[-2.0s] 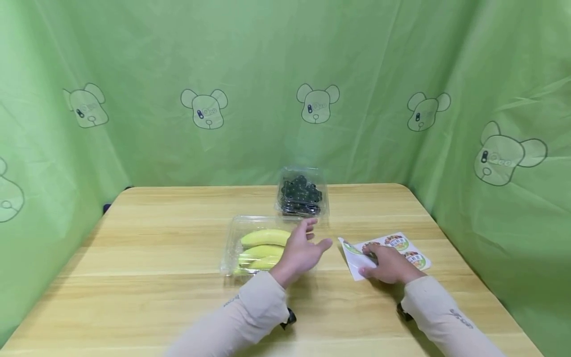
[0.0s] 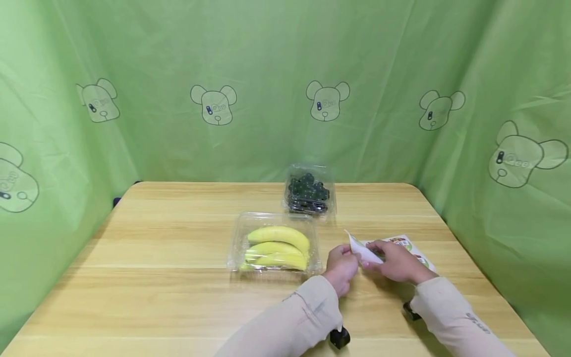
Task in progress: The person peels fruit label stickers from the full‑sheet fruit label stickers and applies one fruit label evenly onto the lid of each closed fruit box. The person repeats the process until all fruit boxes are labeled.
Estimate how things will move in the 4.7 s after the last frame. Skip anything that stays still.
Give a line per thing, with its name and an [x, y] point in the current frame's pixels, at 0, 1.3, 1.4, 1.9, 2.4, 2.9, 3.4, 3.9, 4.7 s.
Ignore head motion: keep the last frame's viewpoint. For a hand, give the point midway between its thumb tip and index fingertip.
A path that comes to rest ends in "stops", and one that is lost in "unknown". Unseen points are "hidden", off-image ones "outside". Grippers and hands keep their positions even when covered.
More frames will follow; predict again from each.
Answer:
right hand: [376, 254] [379, 246] [378, 245] [375, 247] [375, 249] [374, 248] [374, 247] [376, 246] [379, 243]

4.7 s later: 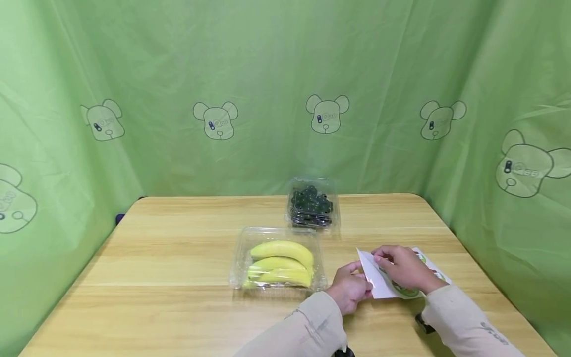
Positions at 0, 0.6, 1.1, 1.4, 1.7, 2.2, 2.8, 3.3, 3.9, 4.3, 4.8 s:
right hand: [385, 256] [386, 254] [386, 254] [387, 254] [388, 253] [391, 254] [392, 254] [393, 252] stops

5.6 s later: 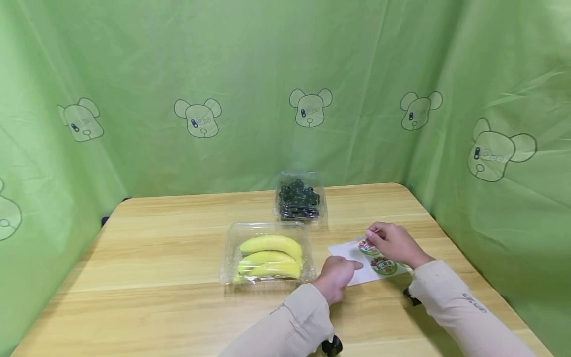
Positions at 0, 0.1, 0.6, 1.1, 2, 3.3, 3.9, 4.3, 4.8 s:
round fruit label sticker: [365, 242] [365, 242] [365, 243] [366, 243] [365, 240] [363, 233] [355, 230] [351, 228] [341, 226]
left hand: [368, 262] [368, 262] [367, 261] [366, 255] [365, 252] [361, 244] [356, 233] [352, 225] [343, 218]
right hand: [379, 235] [380, 234] [379, 238] [381, 236] [383, 234] [381, 229] [376, 223] [373, 222] [362, 221]

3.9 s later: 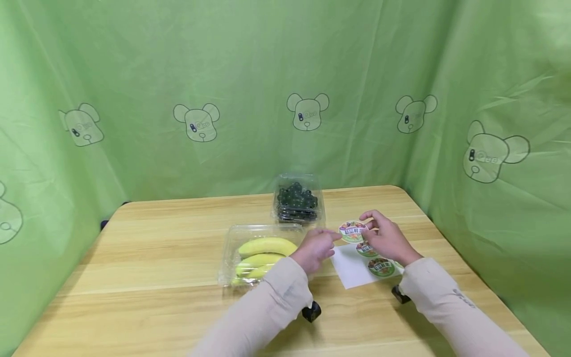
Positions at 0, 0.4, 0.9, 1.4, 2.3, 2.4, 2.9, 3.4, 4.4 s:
round fruit label sticker: [352, 232] [349, 230] [338, 228] [328, 226] [314, 224] [311, 223] [302, 224] [295, 225] [285, 229]
left hand: [353, 235] [349, 227] [340, 220] [337, 222] [322, 224] [319, 224] [309, 226] [301, 224] [291, 230]
right hand: [373, 225] [370, 223] [359, 223] [350, 223] [334, 219] [333, 218] [325, 222] [319, 221] [308, 228]

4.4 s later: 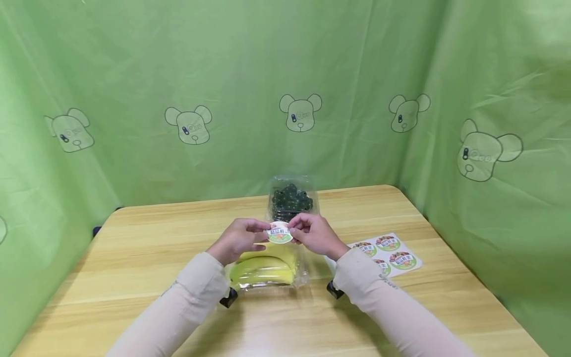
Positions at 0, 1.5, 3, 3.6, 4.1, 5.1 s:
round fruit label sticker: [279, 232] [264, 239] [263, 247] stops
left hand: [285, 232] [269, 240] [270, 248] stops
right hand: [303, 230] [289, 239] [286, 244] stops

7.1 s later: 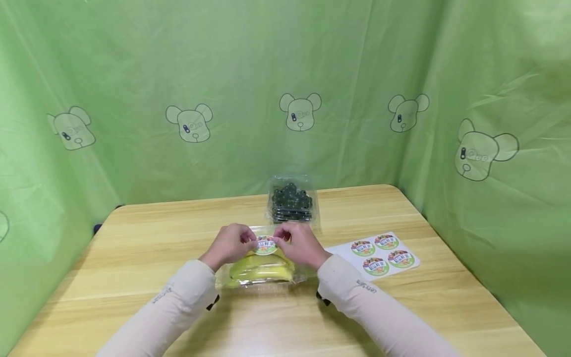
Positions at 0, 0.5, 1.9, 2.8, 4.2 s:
round fruit label sticker: [264, 245] [263, 245] [263, 245] [263, 245] [255, 237]
left hand: [272, 243] [261, 228] [221, 249] [226, 249] [216, 244]
right hand: [288, 239] [299, 224] [320, 245] unknown

